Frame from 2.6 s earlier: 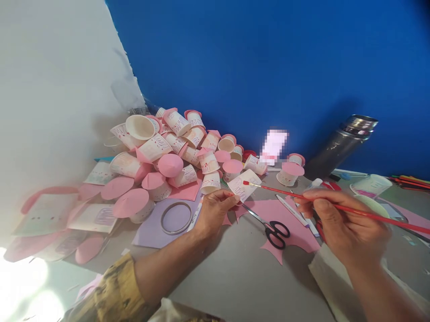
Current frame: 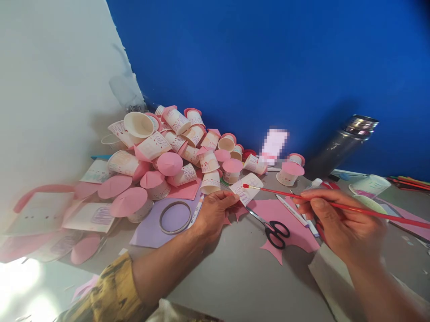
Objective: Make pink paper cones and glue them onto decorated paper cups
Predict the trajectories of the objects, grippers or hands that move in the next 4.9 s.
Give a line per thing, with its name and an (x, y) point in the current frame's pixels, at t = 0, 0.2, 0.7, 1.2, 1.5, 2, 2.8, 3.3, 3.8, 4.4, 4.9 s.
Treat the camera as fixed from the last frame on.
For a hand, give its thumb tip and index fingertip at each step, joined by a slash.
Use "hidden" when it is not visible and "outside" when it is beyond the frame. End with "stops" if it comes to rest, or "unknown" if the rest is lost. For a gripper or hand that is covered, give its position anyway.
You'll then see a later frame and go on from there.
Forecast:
left hand: (242, 195)/(237, 202) (242, 195)/(238, 202) (242, 194)/(240, 201) (241, 195)/(240, 201) (240, 195)/(240, 201) (235, 194)/(238, 193) (237, 193)/(240, 197) (235, 192)/(237, 194) (234, 193)/(237, 193) stops
right hand: (312, 199)/(303, 197) (309, 199)/(300, 198) (312, 199)/(303, 198) (312, 198)/(303, 196) (315, 197)/(305, 197) (313, 199)/(304, 199) (310, 199)/(301, 199) (313, 199)/(302, 199) (321, 198)/(310, 199) (317, 199)/(309, 201) (317, 200)/(309, 199)

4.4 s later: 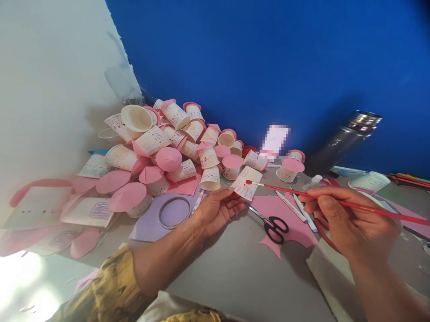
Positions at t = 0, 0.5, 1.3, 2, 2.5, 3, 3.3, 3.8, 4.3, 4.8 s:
decorated white paper cup: (247, 182) (246, 182) (247, 182) (248, 183) (270, 204) (278, 199) (247, 180) stops
long red paintbrush: (340, 202) (339, 202) (340, 203) (342, 201) (320, 210) (342, 209) (384, 212) (339, 212) (334, 214) (337, 207)
left hand: (233, 189)/(237, 189) (231, 188)/(236, 188) (232, 189)/(235, 190) (233, 189)/(236, 189) (249, 204)/(255, 205) (270, 213)/(269, 216) (240, 194)/(243, 193) (237, 195)/(239, 195) stops
right hand: (319, 194)/(310, 197) (318, 196)/(311, 195) (316, 196)/(308, 196) (324, 193)/(315, 193) (285, 202)/(286, 180) (297, 192)/(296, 175) (376, 202)/(328, 190) (317, 207)/(312, 204) (311, 209)/(306, 204) (320, 203)/(317, 199)

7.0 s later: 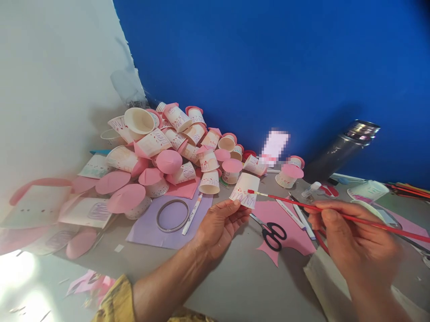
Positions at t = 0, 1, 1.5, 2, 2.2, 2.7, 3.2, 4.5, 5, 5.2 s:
right hand: (323, 209)/(318, 207) (322, 211)/(317, 208) (325, 211)/(318, 208) (324, 212)/(317, 209) (323, 211)/(317, 207) (324, 212)/(318, 209) (331, 212)/(326, 208) (326, 211)/(321, 208) (340, 209)/(331, 207) (337, 209)/(329, 207)

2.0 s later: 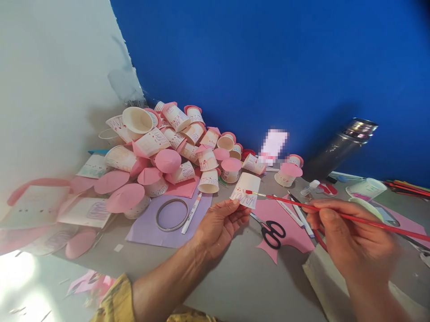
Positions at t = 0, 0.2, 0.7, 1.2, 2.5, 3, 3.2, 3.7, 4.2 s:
long red paintbrush: (339, 215) (338, 214) (339, 214) (342, 213) (341, 214) (344, 211) (345, 212) stops
right hand: (322, 209)/(315, 207) (321, 208)/(316, 205) (322, 209)/(316, 206) (329, 210)/(324, 205) (324, 209)/(319, 206) (337, 207)/(329, 204) stops

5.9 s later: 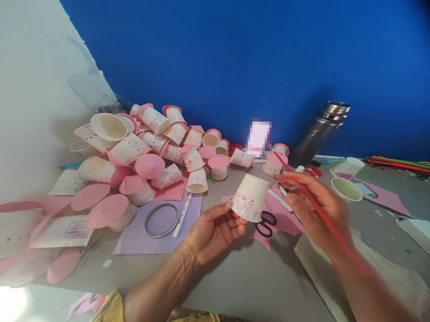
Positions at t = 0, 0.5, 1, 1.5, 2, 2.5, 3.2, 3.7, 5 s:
decorated white paper cup: (250, 198) (262, 211) (234, 188) (231, 188) (232, 188) stops
long red paintbrush: (318, 207) (322, 210) (327, 200) (311, 200) (314, 202) (313, 201) (317, 201) stops
left hand: (233, 205)/(236, 206) (256, 222)/(262, 218) (225, 203)/(229, 202) stops
right hand: (287, 193)/(284, 177) (276, 200)/(276, 181) (328, 199)/(304, 196) (310, 198)/(298, 198) (309, 198)/(297, 199) (311, 198)/(297, 199) (317, 197)/(303, 196) (312, 198)/(300, 199) (316, 194)/(303, 197)

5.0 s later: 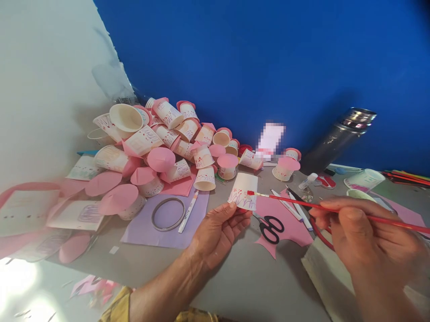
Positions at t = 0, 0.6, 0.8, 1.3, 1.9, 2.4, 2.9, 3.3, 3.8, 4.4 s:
long red paintbrush: (341, 212) (339, 213) (339, 214) (347, 212) (347, 212) (346, 213) (348, 213) (349, 212) (346, 213) (349, 211)
right hand: (338, 204)/(322, 206) (335, 207)/(319, 208) (331, 209)/(317, 208) (347, 207)/(330, 206) (349, 208)/(332, 206) (346, 207)/(329, 207) (345, 206)/(330, 206) (353, 206)/(337, 206) (343, 205)/(327, 206) (351, 205)/(333, 206)

